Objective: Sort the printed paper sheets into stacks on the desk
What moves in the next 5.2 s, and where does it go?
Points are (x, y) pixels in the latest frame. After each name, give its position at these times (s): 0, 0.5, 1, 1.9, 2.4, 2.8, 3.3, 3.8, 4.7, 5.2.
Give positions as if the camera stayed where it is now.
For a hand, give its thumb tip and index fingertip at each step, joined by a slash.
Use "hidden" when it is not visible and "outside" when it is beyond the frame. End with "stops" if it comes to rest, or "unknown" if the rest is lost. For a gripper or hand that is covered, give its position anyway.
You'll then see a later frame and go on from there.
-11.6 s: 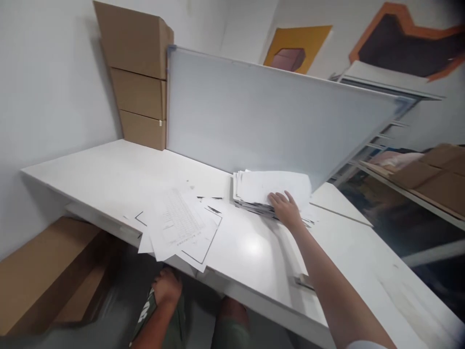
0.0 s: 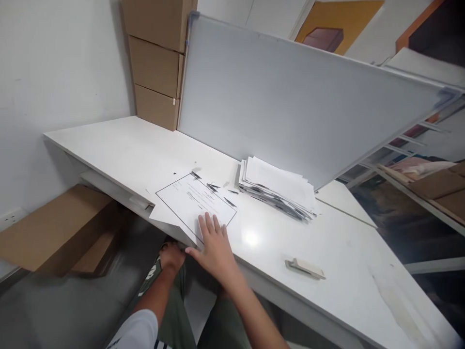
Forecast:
beige stapler: (305, 269) (305, 269) (305, 269) (305, 269) (305, 269) (305, 269) (305, 269) (305, 269) (314, 260) (319, 256)
black-bordered certificate sheet: (195, 204) (201, 209) (239, 245) (234, 258) (230, 254) (237, 257) (250, 250) (246, 241) (247, 231) (249, 228)
right hand: (196, 238)/(199, 213) (215, 246)/(209, 232) (278, 303)/(267, 282) (297, 308)/(281, 283) (294, 307)/(276, 283) (300, 310)/(284, 283) (310, 308)/(296, 281) (292, 292)/(293, 265) (288, 251)/(293, 240) (288, 250)/(284, 239)

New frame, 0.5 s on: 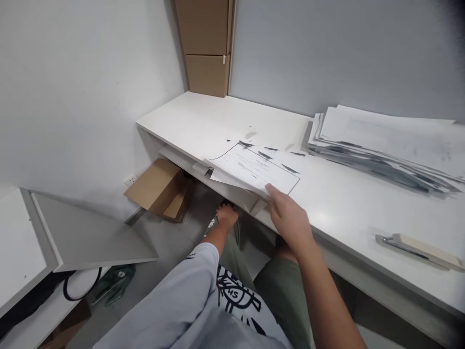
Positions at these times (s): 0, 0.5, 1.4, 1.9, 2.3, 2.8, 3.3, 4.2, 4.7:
beige stapler: (421, 252) (421, 252) (421, 252) (421, 252) (421, 252) (421, 252) (421, 252) (437, 239) (446, 231)
black-bordered certificate sheet: (256, 168) (299, 205) (293, 216) (287, 212) (296, 216) (314, 212) (309, 204) (312, 193) (316, 190)
left hand: (234, 209)/(229, 208) (285, 272)/(289, 235) (261, 251)/(269, 238) (259, 252)/(259, 234) (262, 254)/(265, 239) (259, 246)/(260, 233) (258, 242)/(261, 228) unknown
right hand: (271, 200)/(265, 188) (346, 261)/(334, 241) (375, 271)/(356, 244) (371, 269)/(348, 243) (381, 276)/(361, 247) (400, 279)/(383, 249) (372, 261)/(383, 235) (378, 217)/(390, 206) (377, 217)/(372, 205)

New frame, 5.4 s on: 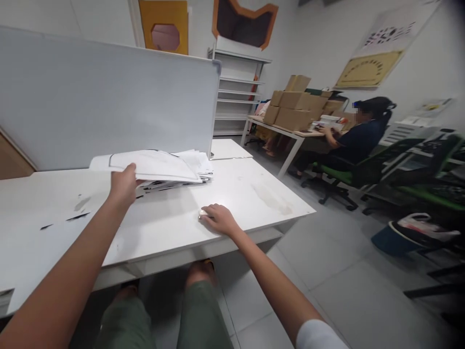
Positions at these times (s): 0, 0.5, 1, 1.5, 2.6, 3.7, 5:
black-bordered certificate sheet: (149, 165) (183, 168) (186, 170) (186, 170) (186, 170) hidden hidden
white sheet with black edge smudges: (40, 257) (40, 257) (83, 251) (151, 243) (154, 213) (170, 162) hidden
left hand: (136, 161)/(134, 162) (175, 171)/(175, 173) (154, 247)/(154, 231) (166, 265)/(183, 249) (144, 219)/(158, 203) (192, 171)/(192, 169) (193, 168)/(191, 167)
right hand: (203, 216)/(202, 210) (205, 218)/(204, 215) (206, 221)/(206, 217) (206, 222)/(205, 217) (209, 214)/(206, 213) (206, 206)/(207, 209) (209, 201)/(212, 208)

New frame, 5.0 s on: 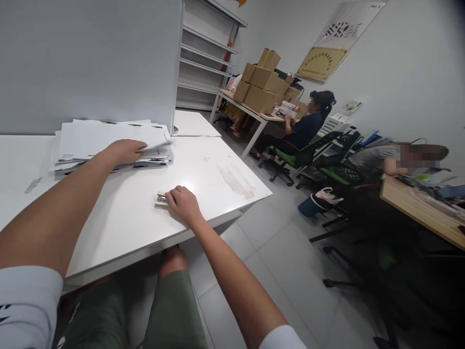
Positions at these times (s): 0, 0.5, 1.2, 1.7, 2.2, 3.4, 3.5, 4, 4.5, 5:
beige stapler: (163, 200) (161, 196) (166, 206) (166, 209) (173, 209) stops
bunch of ink-smudged sheets: (113, 139) (65, 102) outside outside outside outside outside outside (108, 153) (108, 146)
left hand: (145, 149)/(143, 147) (72, 85)/(67, 91) outside/(5, 279) outside outside outside outside outside (73, 173)/(82, 151) (77, 150)/(55, 145)
right hand: (166, 193)/(170, 200) (166, 189)/(169, 197) (171, 200)/(173, 208) (171, 203)/(173, 211) (120, 293)/(116, 298) (44, 277)/(45, 259) (43, 264)/(39, 250) (72, 129)/(73, 123) (158, 133)/(159, 135) (137, 167)/(134, 151)

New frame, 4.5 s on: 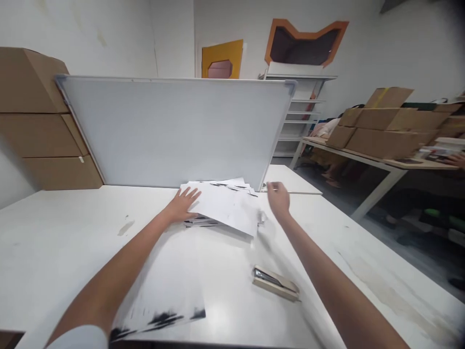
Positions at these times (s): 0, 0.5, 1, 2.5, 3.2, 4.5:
beige stapler: (275, 283) (275, 283) (275, 283) (275, 283) (267, 271) (268, 270)
faintly printed sheet with smudged edge: (171, 281) (171, 281) (154, 282) (173, 303) (197, 297) (200, 298)
left hand: (194, 214)/(202, 198) (199, 196)/(187, 190) (141, 265)/(144, 245) (161, 343)/(192, 323) (199, 348)/(210, 316) (207, 348)/(215, 313)
right hand: (262, 188)/(260, 189) (236, 216)/(234, 200) (217, 259)/(211, 241) (223, 346)/(224, 302) (273, 283)/(269, 260) (268, 277)/(263, 263)

